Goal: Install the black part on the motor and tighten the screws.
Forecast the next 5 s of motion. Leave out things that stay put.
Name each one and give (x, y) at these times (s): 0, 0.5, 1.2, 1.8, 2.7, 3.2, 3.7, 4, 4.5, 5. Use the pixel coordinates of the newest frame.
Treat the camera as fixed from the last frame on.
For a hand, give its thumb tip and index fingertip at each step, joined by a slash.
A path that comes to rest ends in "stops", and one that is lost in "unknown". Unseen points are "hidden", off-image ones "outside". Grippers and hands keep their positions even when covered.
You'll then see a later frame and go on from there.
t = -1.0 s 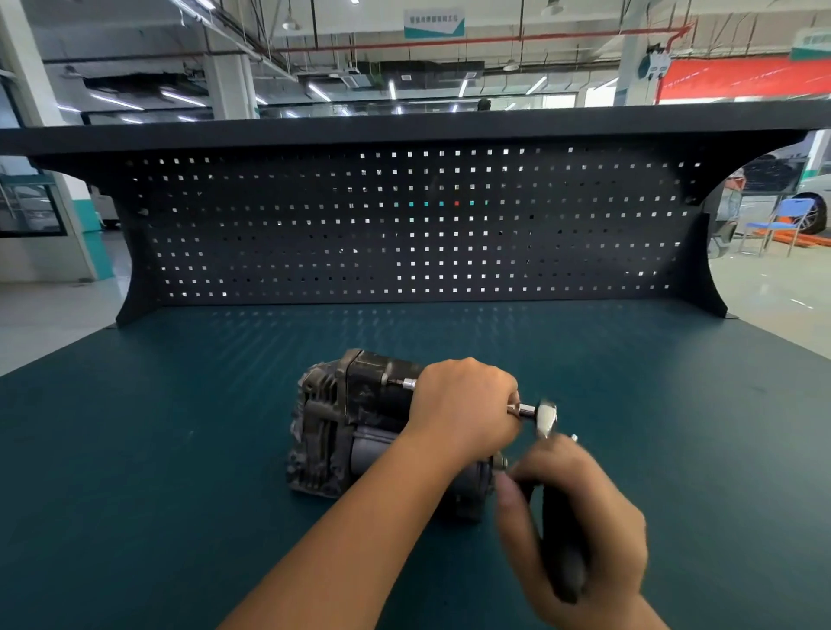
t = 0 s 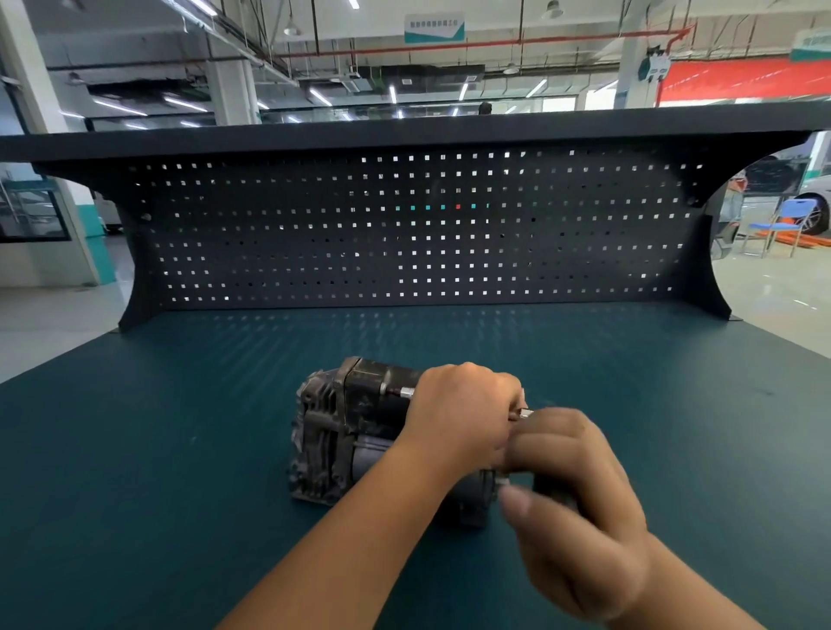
ratchet wrench with extension bar: (543, 429) (549, 413) (568, 441) (548, 388) (549, 415) (546, 389) (547, 396) (551, 406) (631, 409) (690, 441)
left hand: (518, 398)/(490, 412) (506, 414)/(484, 427) (513, 381)/(503, 390) (514, 383)/(485, 398) (514, 385)/(493, 396) (512, 385)/(485, 398) (507, 389)/(485, 402) (503, 400)/(486, 392) (446, 430)/(439, 360) (437, 426)/(440, 353)
right hand: (513, 461)/(494, 457) (538, 349)/(530, 375) (520, 419)/(497, 395) (530, 383)/(532, 385) (535, 426)/(517, 384) (534, 349)/(534, 393) (530, 356)/(526, 387) (539, 369)/(548, 406) (608, 374)/(615, 396) (697, 414)/(694, 436)

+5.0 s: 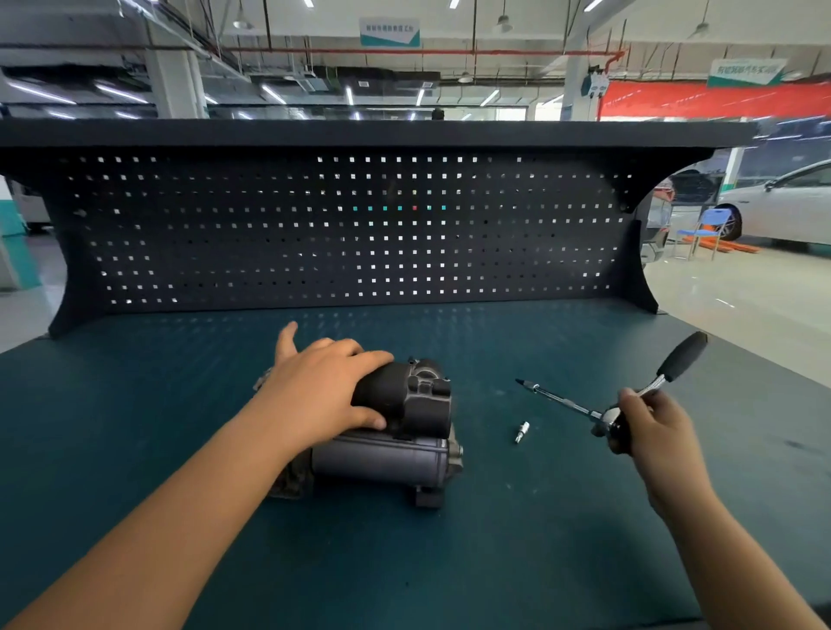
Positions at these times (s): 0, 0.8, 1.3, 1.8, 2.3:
ratchet wrench with extension bar: (617, 414) (577, 439) (576, 452) stops
left hand: (394, 412)/(396, 344) (354, 408)/(382, 342) (320, 418)/(317, 340) (318, 406)/(301, 362) (319, 414)/(271, 350)
right hand: (622, 390)/(620, 410) (583, 439)/(570, 434) (590, 450)/(573, 437) (580, 443)/(579, 445) (579, 476)/(565, 446)

